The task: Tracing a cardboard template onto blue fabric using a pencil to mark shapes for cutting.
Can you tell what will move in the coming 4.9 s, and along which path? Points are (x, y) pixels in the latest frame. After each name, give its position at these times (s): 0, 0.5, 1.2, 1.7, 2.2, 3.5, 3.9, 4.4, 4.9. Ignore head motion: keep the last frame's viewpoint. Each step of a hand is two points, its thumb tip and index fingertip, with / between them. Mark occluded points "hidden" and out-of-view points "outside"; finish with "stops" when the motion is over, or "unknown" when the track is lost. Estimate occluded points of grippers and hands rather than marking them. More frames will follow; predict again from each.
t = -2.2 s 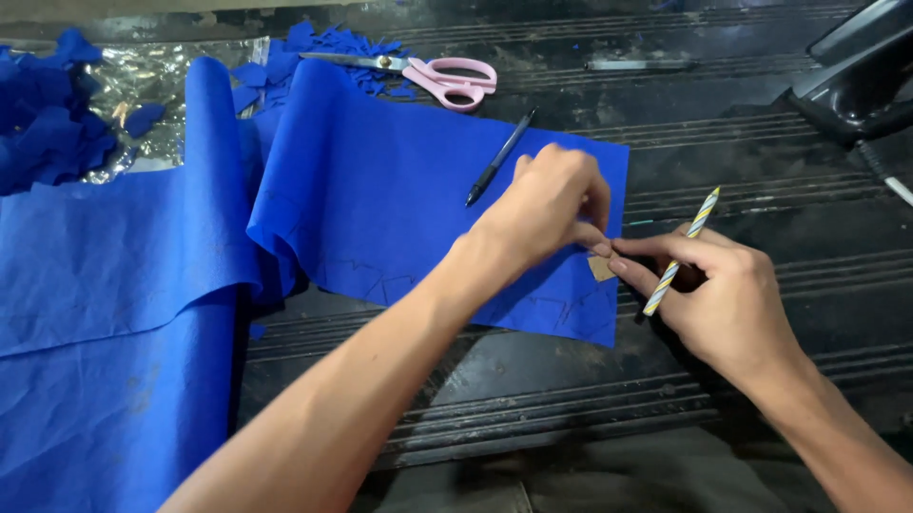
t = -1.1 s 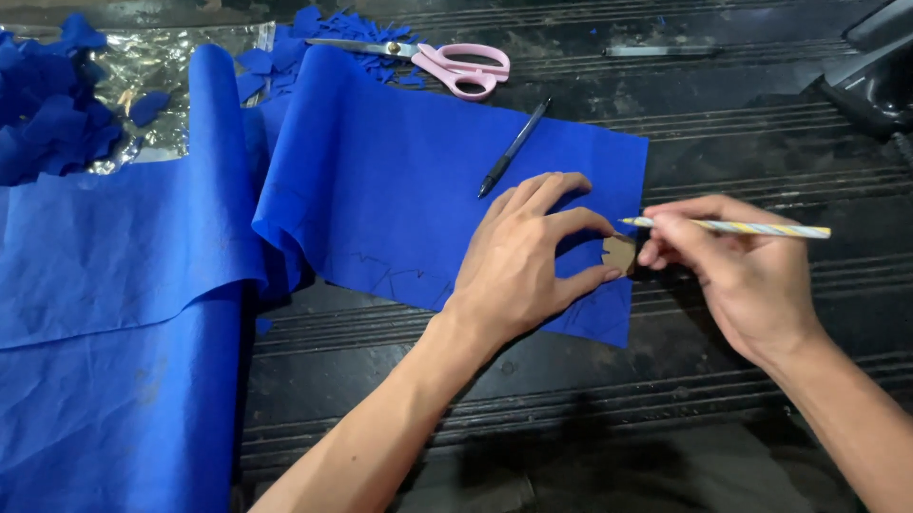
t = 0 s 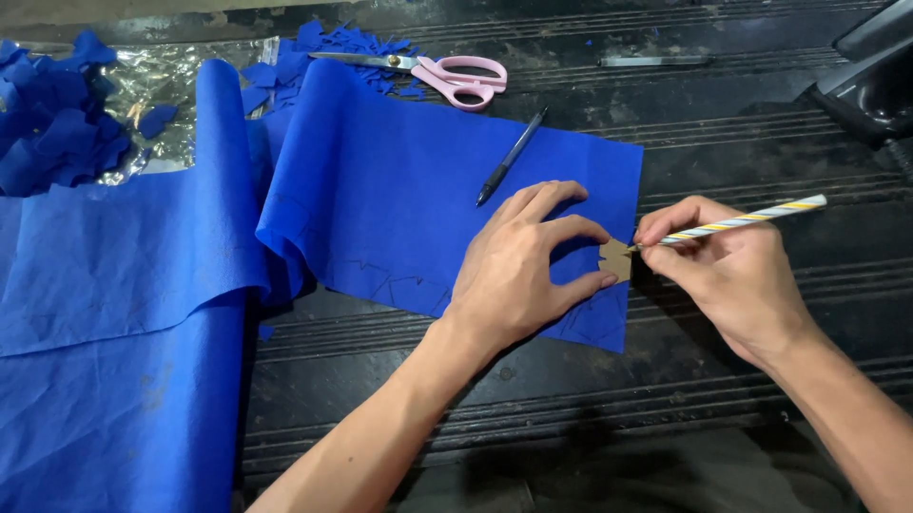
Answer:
yellow and white striped pencil: (728, 224) (744, 219) (726, 225) (727, 212) (707, 205) (680, 201) stops
right hand: (644, 251)/(647, 246) (654, 237)/(658, 224) (640, 242)/(649, 245) (652, 227)/(646, 228) (632, 230)/(631, 239) (617, 240)/(615, 247) stops

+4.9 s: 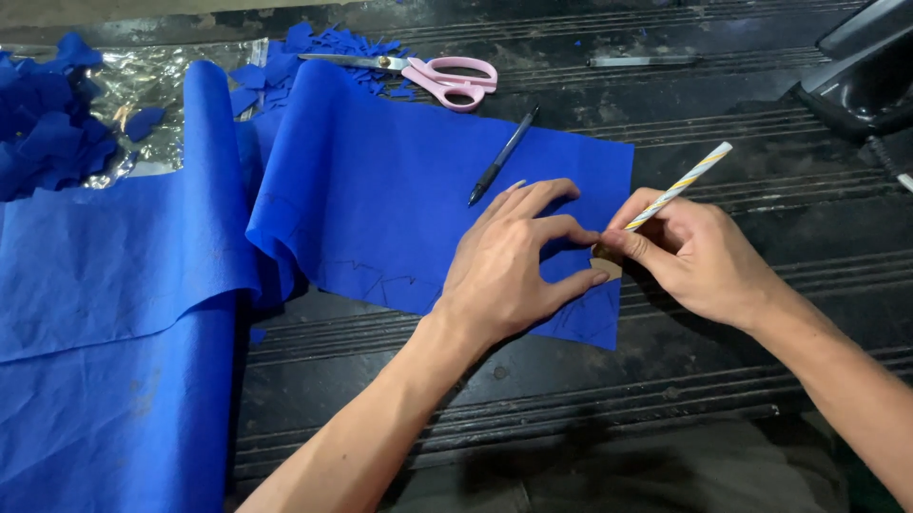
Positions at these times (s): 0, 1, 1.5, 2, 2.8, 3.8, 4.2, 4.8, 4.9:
yellow and white striped pencil: (665, 195) (675, 202) (669, 202) (675, 213) (673, 227) (668, 206) (695, 195) (685, 278) (684, 277)
right hand: (608, 237)/(607, 246) (610, 230)/(608, 239) (609, 237)/(612, 245) (605, 238)/(605, 249) (606, 247)/(607, 255) (607, 237)/(608, 247) (624, 219)/(619, 229) (612, 264)/(618, 248) (613, 260)/(615, 249)

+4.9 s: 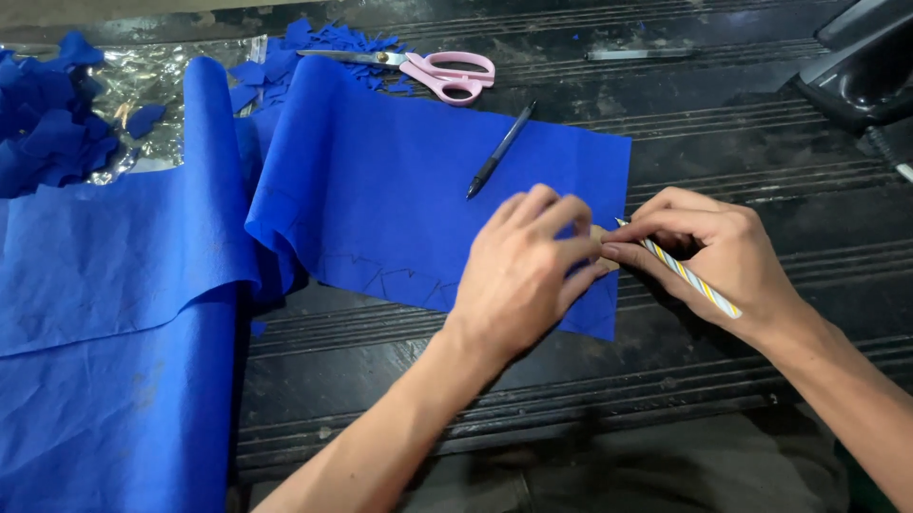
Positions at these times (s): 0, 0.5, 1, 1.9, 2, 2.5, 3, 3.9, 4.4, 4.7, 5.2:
yellow and white striped pencil: (679, 269) (687, 253) (678, 176) (630, 170) (635, 166) (639, 162) (653, 163) (643, 172) (641, 173) (639, 177) (669, 155)
left hand: (616, 262)/(594, 252) (608, 268)/(595, 259) (607, 267)/(588, 271) stops
right hand: (608, 253)/(610, 242) (612, 244)/(612, 214) (614, 216)/(616, 219) (592, 226)/(594, 234) (594, 219)/(595, 228) (594, 212)/(594, 218) (597, 210)/(601, 213) (596, 222)/(598, 227) (593, 222)/(597, 233) (596, 228)/(598, 241) (607, 198)/(609, 198)

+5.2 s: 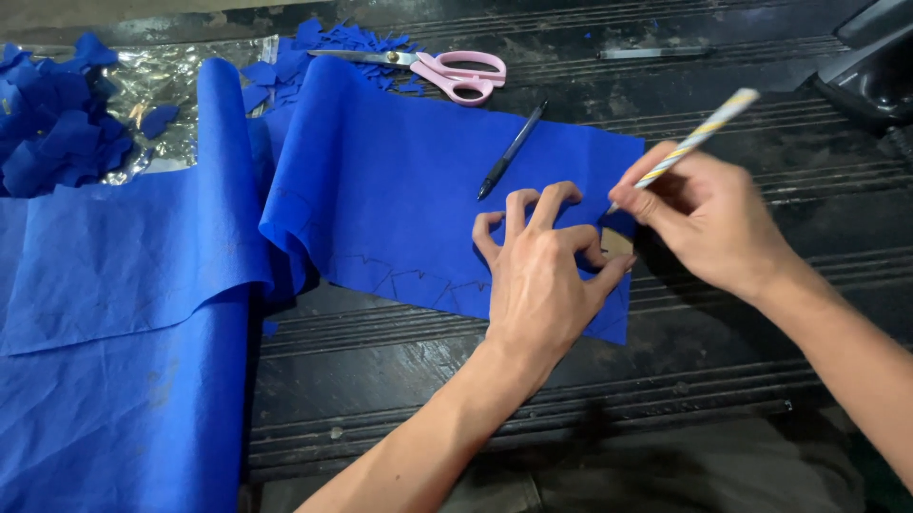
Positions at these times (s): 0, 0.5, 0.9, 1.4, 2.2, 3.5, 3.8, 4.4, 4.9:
yellow and white striped pencil: (680, 151) (774, 181) (761, 201) (740, 204) (698, 204) (696, 221) (696, 225) stops
small brown cardboard template: (616, 245) (613, 250) (611, 253) (560, 214) (539, 190) (549, 206) stops
left hand: (625, 261)/(596, 276) (621, 250)/(616, 253) (617, 264)/(625, 231) (572, 228)/(571, 191) (577, 225)/(578, 196) (580, 237)/(589, 216) stops
right hand: (617, 195)/(619, 195) (692, 169)/(713, 189) (673, 191)/(681, 185) (651, 215)/(651, 208) (614, 225)/(623, 220) (611, 231)/(626, 232) stops

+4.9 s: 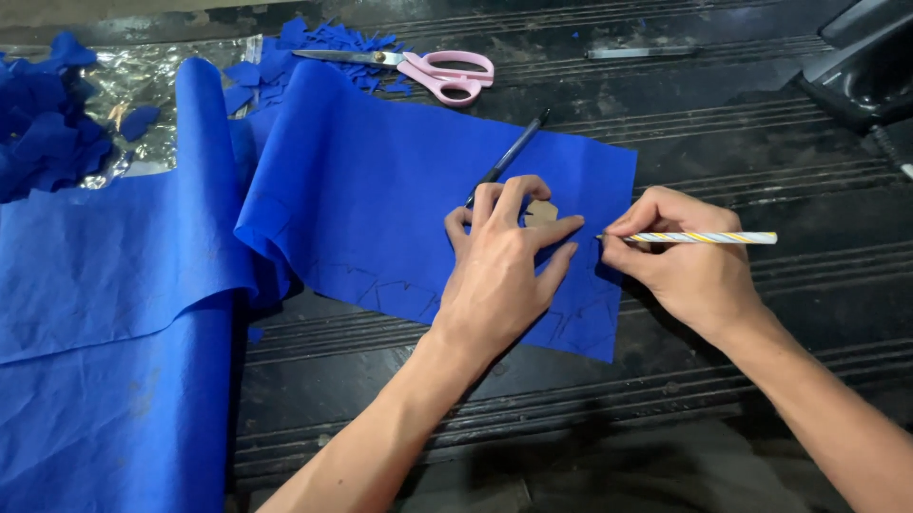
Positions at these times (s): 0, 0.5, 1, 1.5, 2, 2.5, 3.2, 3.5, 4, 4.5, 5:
yellow and white striped pencil: (688, 237) (712, 234) (715, 226) (700, 219) (696, 229) (738, 217) (675, 231) stops
small brown cardboard template: (541, 214) (542, 212) (541, 216) hidden hidden hidden (530, 197) stops
left hand: (572, 247)/(581, 224) (574, 245)/(582, 221) (561, 238)/(581, 207) (552, 236)/(570, 209) (553, 234)/(567, 211) (547, 222)/(557, 208) stops
right hand: (603, 241)/(619, 242) (621, 226)/(632, 221) (627, 233)/(633, 227) (616, 235)/(623, 229) (613, 247)/(620, 241) (652, 217)/(664, 221) (595, 260)/(604, 253) (593, 257)/(603, 255) (594, 259)/(600, 254) stops

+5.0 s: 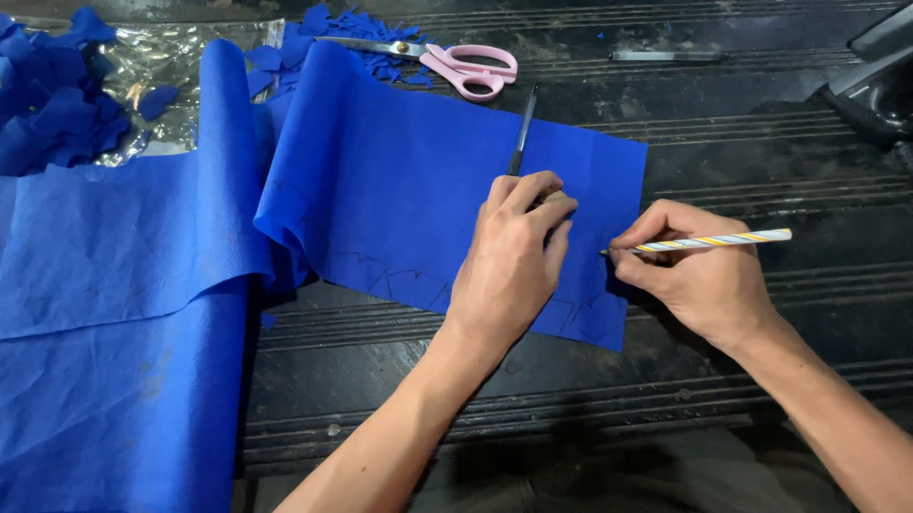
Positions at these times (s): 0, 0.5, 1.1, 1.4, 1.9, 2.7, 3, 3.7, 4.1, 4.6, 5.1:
yellow and white striped pencil: (696, 242) (701, 250) (697, 253) (699, 250) (708, 229) (809, 210) (757, 219) (738, 229) stops
small brown cardboard template: (553, 198) (553, 198) (552, 198) (551, 197) (562, 215) (581, 244) (594, 250) hidden hidden hidden hidden
blue fabric strip with traced marks: (448, 195) (448, 196) (448, 197) (447, 195) (444, 203) (459, 217) (460, 214) (468, 203) stops
left hand: (565, 219)/(576, 205) (565, 221)/(575, 205) (566, 220)/(576, 206) (563, 220)/(573, 204) (564, 215)/(576, 198) (599, 255)/(622, 219) (650, 294)/(630, 211) (633, 289)/(619, 227) (637, 311)/(628, 220) stops
right hand: (610, 261)/(621, 252) (615, 261)/(632, 265) (610, 260)/(623, 258) (611, 260)/(625, 259) (657, 208)/(629, 193) (797, 186)/(740, 172) (675, 228)/(672, 211) (652, 260)/(660, 254) (647, 256)/(656, 249) stops

